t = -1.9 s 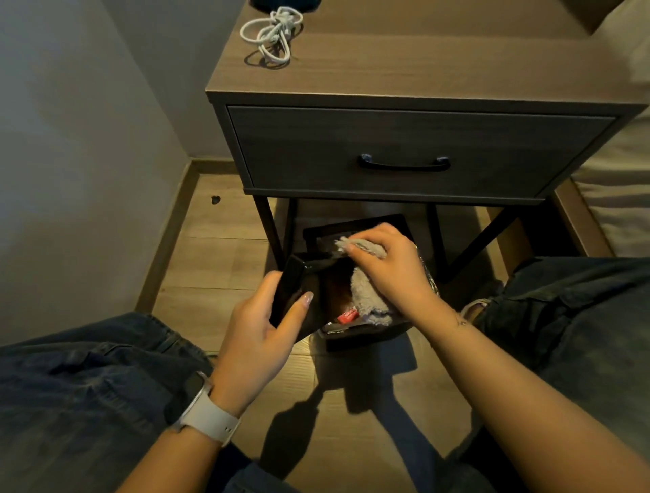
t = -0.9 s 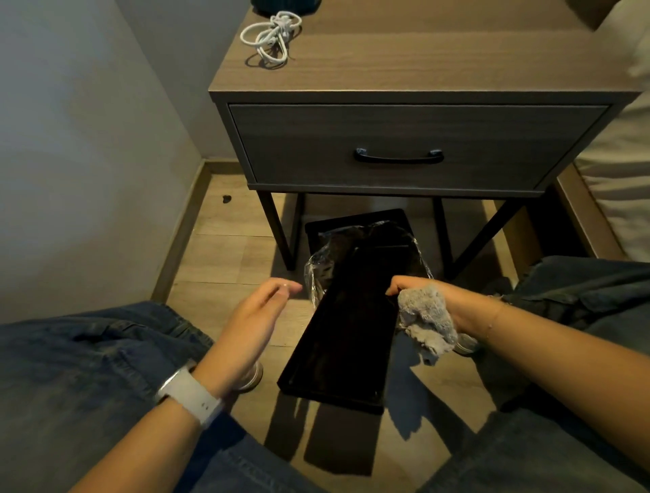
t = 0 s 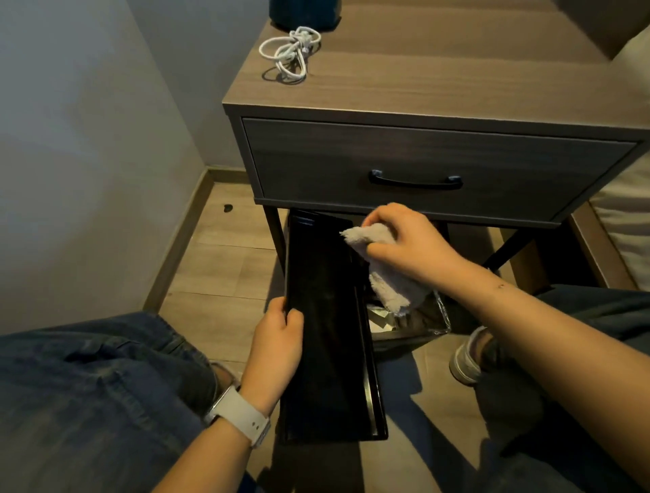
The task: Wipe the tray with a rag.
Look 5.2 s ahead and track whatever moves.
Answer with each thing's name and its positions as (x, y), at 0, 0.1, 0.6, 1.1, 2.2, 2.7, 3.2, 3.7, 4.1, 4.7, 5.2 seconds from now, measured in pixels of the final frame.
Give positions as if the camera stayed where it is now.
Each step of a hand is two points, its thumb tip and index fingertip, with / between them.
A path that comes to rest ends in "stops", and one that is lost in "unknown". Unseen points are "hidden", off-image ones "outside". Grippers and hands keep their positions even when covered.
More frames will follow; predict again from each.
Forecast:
black rectangular tray: (327, 330) (318, 328) (287, 318) (310, 328) (266, 309) (259, 261) (265, 202) (438, 210) (476, 351) (470, 346) (489, 225)
gray fluffy rag: (386, 269) (362, 264) (312, 336) (334, 271) (405, 312) (334, 307) (359, 284) (513, 318) (539, 261) (475, 298) (595, 160)
left hand: (297, 304)/(305, 302) (286, 306)/(295, 304) (262, 309)/(269, 314) (278, 308)/(280, 301) (272, 326)/(262, 319) (297, 309)/(271, 298) (299, 275)/(279, 263) (365, 266)/(364, 246) (386, 318)/(413, 300) (398, 315)/(406, 305) (382, 263)/(395, 241)
right hand: (368, 246)/(364, 232) (344, 241)/(338, 229) (313, 346)/(306, 327) (322, 238)/(320, 236) (388, 281)/(391, 264) (323, 293)/(328, 278) (375, 300)/(369, 289) (476, 294)/(469, 286) (500, 231)/(489, 217) (432, 277)/(425, 271) (606, 134)/(591, 128)

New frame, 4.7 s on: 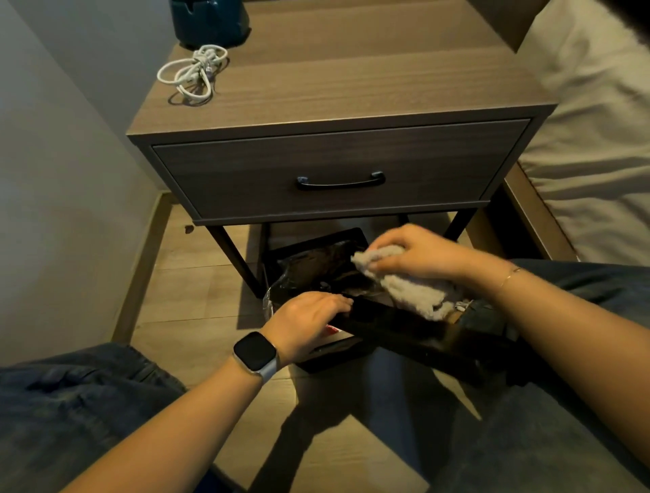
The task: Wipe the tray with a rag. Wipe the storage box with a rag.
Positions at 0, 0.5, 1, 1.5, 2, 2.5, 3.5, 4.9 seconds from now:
black rectangular tray: (411, 333) (393, 219) (325, 91) (349, 71) (352, 63) (383, 72) (363, 36) (308, 47)
gray fluffy rag: (411, 287) (490, 142) (505, 131) (456, 86) (461, 80) (526, 37) (521, 19) (481, 18)
left hand: (342, 314)/(350, 304) (307, 269)/(311, 248) (284, 95)/(269, 28) (317, 66)/(314, 62) (299, 45)/outside (326, 67)/(343, 63) (390, 33)/(389, 32) outside
right hand: (369, 273)/(363, 267) (488, 118)/(478, 113) (496, 69)/(498, 53) (440, 51)/(438, 44) (454, 39)/(455, 30) outside outside outside

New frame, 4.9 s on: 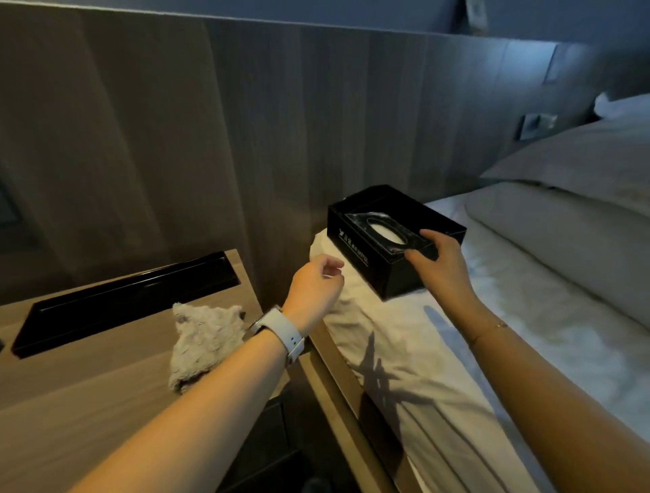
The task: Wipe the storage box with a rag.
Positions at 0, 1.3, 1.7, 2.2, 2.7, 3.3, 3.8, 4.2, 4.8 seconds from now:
gray fluffy rag: (206, 341) (206, 341) (206, 341) (206, 341) (206, 341) (206, 341) (206, 341) (207, 350) (212, 368)
black leather storage box with tissue slot: (391, 239) (319, 233) (133, 311) outside (60, 431) (32, 447) (11, 441) (23, 439) (7, 448)
left hand: (338, 273)/(346, 263) (306, 270)/(276, 250) outside outside outside outside outside outside outside
right hand: (405, 250)/(416, 231) (383, 235)/(406, 235) (193, 310)/(229, 298) (33, 416)/(34, 411) (105, 359)/(63, 349) outside outside (183, 337)/(187, 313) (204, 365)/(191, 348)

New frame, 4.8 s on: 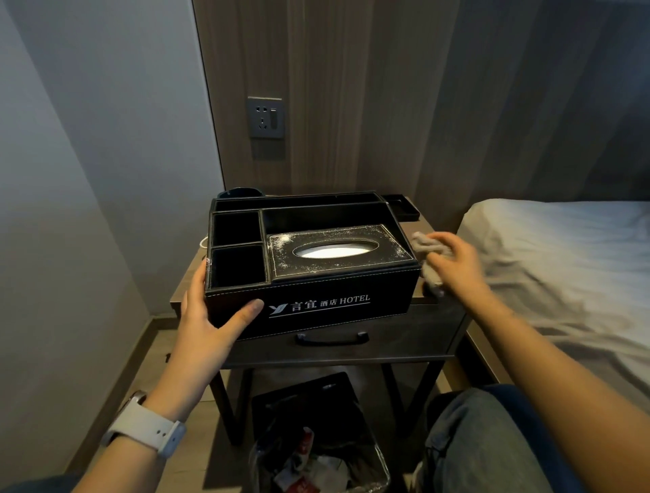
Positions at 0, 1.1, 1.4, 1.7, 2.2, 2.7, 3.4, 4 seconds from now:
gray fluffy rag: (431, 259) (313, 244) (315, 235) (316, 259) (319, 278) (319, 283) (415, 259) (409, 271)
black leather storage box with tissue slot: (310, 262) (297, 257) (299, 257) (302, 259) (297, 259) (294, 260) (307, 253) (313, 249)
left hand: (261, 297)/(211, 251) (258, 295)/(227, 253) (255, 292)/(226, 254) (253, 299)/(238, 272) (252, 305)/(237, 275) (257, 303)/(233, 271) (286, 308)/(283, 253) (291, 305)/(281, 258)
right hand: (427, 255)/(421, 240) (283, 228)/(279, 234) (288, 231)/(272, 230) (284, 245)/(277, 247) (293, 259)/(277, 261) (303, 268)/(287, 266) (404, 240)/(397, 217) (398, 233)/(388, 228)

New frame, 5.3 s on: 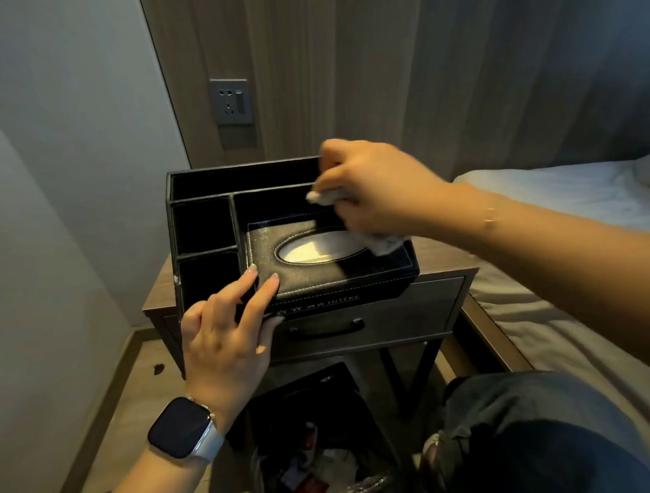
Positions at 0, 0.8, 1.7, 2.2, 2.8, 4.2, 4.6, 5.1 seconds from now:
gray fluffy rag: (366, 229) (328, 259) (414, 295) (390, 315) (369, 273) (275, 290) (308, 336) (309, 346)
left hand: (273, 310)/(268, 275) (272, 311)/(268, 277) (269, 312)/(273, 279) (268, 313)/(272, 275) (270, 311)/(272, 271) (248, 316)/(236, 302) (248, 321)/(236, 304) (249, 315)/(237, 303)
right hand: (330, 192)/(328, 197) (304, 247)/(302, 229) (395, 249)/(400, 256) (378, 281)/(385, 275) (362, 236)/(363, 225) (240, 237)/(249, 242) (269, 294)/(263, 298) (273, 303)/(262, 311)

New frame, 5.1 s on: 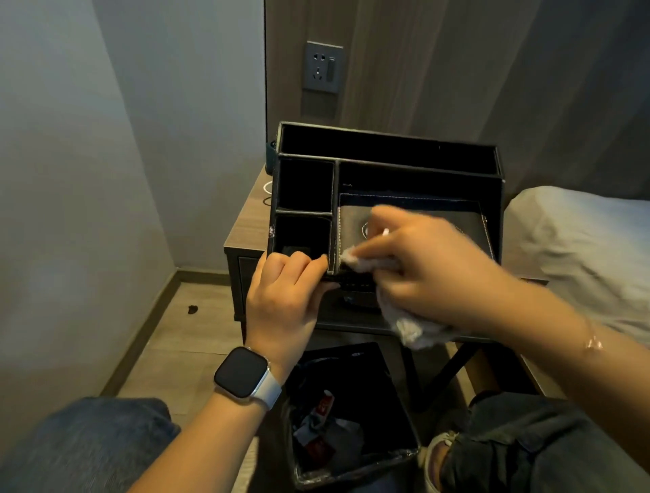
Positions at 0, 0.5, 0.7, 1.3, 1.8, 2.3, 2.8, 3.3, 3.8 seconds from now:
gray fluffy rag: (398, 310) (374, 268) (410, 355) (384, 315) (400, 308) (371, 311) (384, 321) (374, 232) (366, 282)
black leather storage box with tissue slot: (386, 206) (385, 209) (385, 206) (386, 204) (386, 212) (383, 214) (414, 213) (408, 212) (412, 209)
left hand: (330, 272)/(320, 258) (330, 273)/(319, 260) (326, 272)/(319, 258) (324, 277)/(319, 259) (335, 250)/(324, 221) (290, 269)/(276, 217) (321, 275)/(317, 227) (316, 277)/(319, 242) (312, 282)/(315, 238)
right hand: (372, 263)/(355, 269) (347, 213)/(362, 220) (372, 305)/(367, 313) (387, 290)/(365, 267) (399, 294)/(386, 274) (371, 295)/(361, 275) (377, 305)/(364, 274) (322, 186)/(320, 195) (329, 233)/(319, 225)

